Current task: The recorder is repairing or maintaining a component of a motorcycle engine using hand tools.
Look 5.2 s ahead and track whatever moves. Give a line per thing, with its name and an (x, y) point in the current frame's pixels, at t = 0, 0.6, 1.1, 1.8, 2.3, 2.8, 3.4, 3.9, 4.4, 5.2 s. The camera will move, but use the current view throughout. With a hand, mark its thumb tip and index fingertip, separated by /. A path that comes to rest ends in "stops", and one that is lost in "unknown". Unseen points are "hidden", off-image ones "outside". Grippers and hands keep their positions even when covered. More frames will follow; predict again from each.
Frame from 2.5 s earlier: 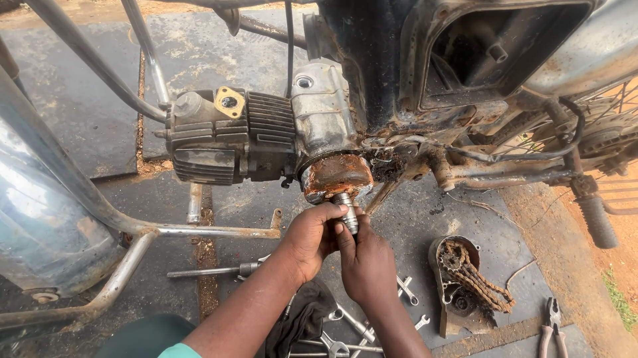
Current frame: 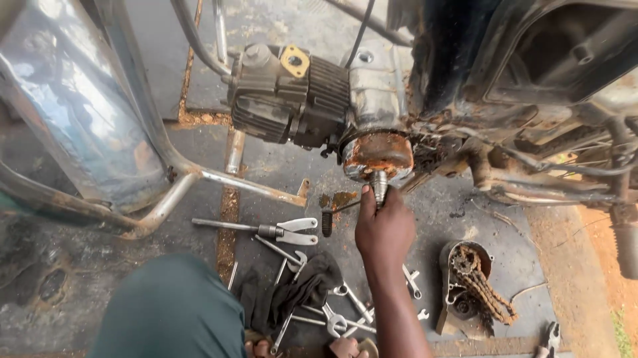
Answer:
right hand: (368, 185)/(380, 197) (369, 191)/(378, 202) (371, 191)/(366, 207) (367, 189)/(371, 201) (386, 189)/(368, 201) (374, 189)/(369, 212) (380, 187)/(365, 202) (383, 188)/(367, 201) (380, 189)/(367, 200) (371, 192)/(369, 205)

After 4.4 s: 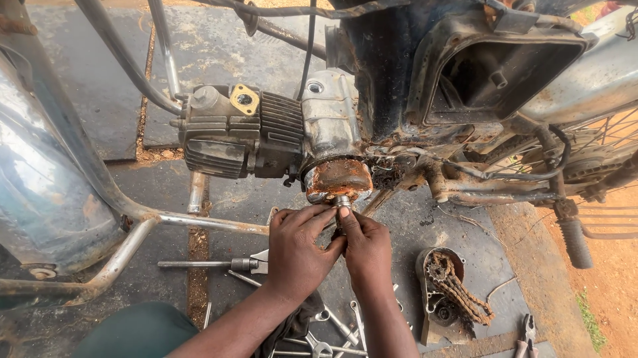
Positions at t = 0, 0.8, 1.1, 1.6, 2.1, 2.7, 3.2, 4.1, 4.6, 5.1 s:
left hand: (345, 238)/(334, 209) (343, 237)/(328, 197) (344, 234)/(326, 206) (341, 230)/(329, 209) (342, 234)/(331, 209) (341, 230)/(330, 208) (342, 233)/(333, 207) (344, 233)/(331, 208) (330, 215)/(334, 216) (349, 205)/(345, 215)
right hand: (344, 210)/(333, 221) (335, 215)/(336, 227) (347, 213)/(336, 229) (338, 214)/(332, 228) (343, 212)/(336, 234) (334, 215)/(334, 235) (350, 211)/(336, 219) (349, 211)/(335, 218) (350, 206)/(352, 209) (343, 222)/(370, 214)

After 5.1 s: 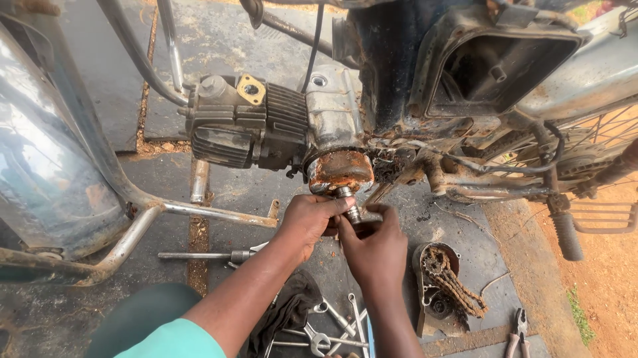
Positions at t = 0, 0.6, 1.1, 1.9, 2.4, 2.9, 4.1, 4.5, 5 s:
left hand: (349, 199)/(345, 210) (344, 200)/(344, 214) (355, 204)/(343, 218) (351, 199)/(349, 219) (356, 207)/(345, 224) (353, 200)/(346, 217) (353, 200)/(347, 222) (348, 199)/(343, 222) (210, 112)/(217, 118)
right hand: (344, 216)/(370, 208) (350, 210)/(341, 235) (340, 218)/(342, 244) (352, 215)/(334, 237) (341, 222)/(348, 239) (357, 214)/(340, 238) (363, 208)/(342, 237) (353, 210)/(345, 235) (344, 213)/(338, 239)

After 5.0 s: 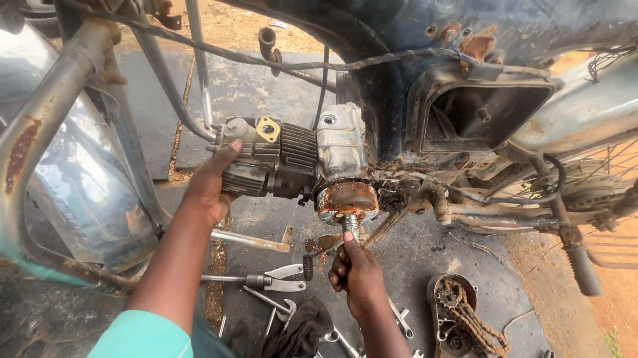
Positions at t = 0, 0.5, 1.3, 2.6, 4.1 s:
left hand: (238, 145)/(243, 149) (236, 148)/(242, 148) (350, 227)/(346, 244) (351, 228)/(356, 239) (345, 198)/(348, 222)
right hand: (351, 233)/(345, 257) (350, 235)/(348, 257) (345, 238)/(355, 253) (362, 238)/(352, 260) (365, 222)/(349, 230)

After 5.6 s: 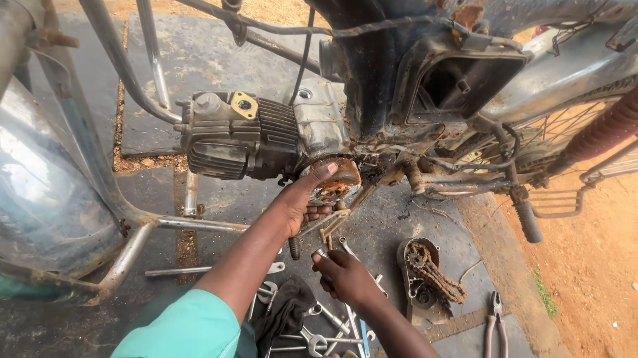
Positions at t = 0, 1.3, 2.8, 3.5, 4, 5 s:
silver threaded flywheel puller: (320, 257) (342, 207) stops
left hand: (329, 171)/(332, 191) (329, 173)/(324, 199) (334, 227)/(300, 185) (331, 220)/(303, 185) (336, 229)/(309, 190) (331, 227)/(301, 184)
right hand: (314, 262)/(322, 272) (335, 213)/(348, 203) (330, 210)/(339, 223) (328, 211)/(340, 219) (336, 206)/(328, 223) (328, 210)/(336, 221)

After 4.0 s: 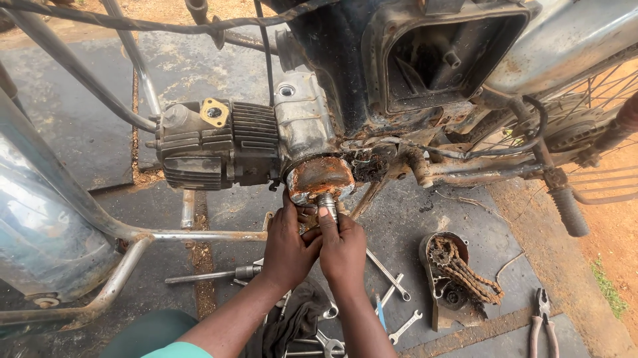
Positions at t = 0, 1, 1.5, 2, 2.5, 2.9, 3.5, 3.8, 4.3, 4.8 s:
left hand: (328, 234)/(295, 193) (322, 231)/(285, 188) (316, 228)/(283, 188) (326, 232)/(287, 189) (327, 232)/(290, 189) (327, 230)/(291, 190) (327, 233)/(299, 198) (326, 232)/(295, 195) (324, 226)/(290, 189) (331, 232)/(290, 187)
right hand: (321, 210)/(317, 228) (313, 215)/(325, 226) (314, 218)/(332, 212) (318, 211)/(322, 229) (320, 209)/(319, 227) (316, 210)/(327, 219) (325, 206)/(317, 222) (318, 211)/(328, 225) (315, 206)/(323, 218) (325, 203)/(309, 210)

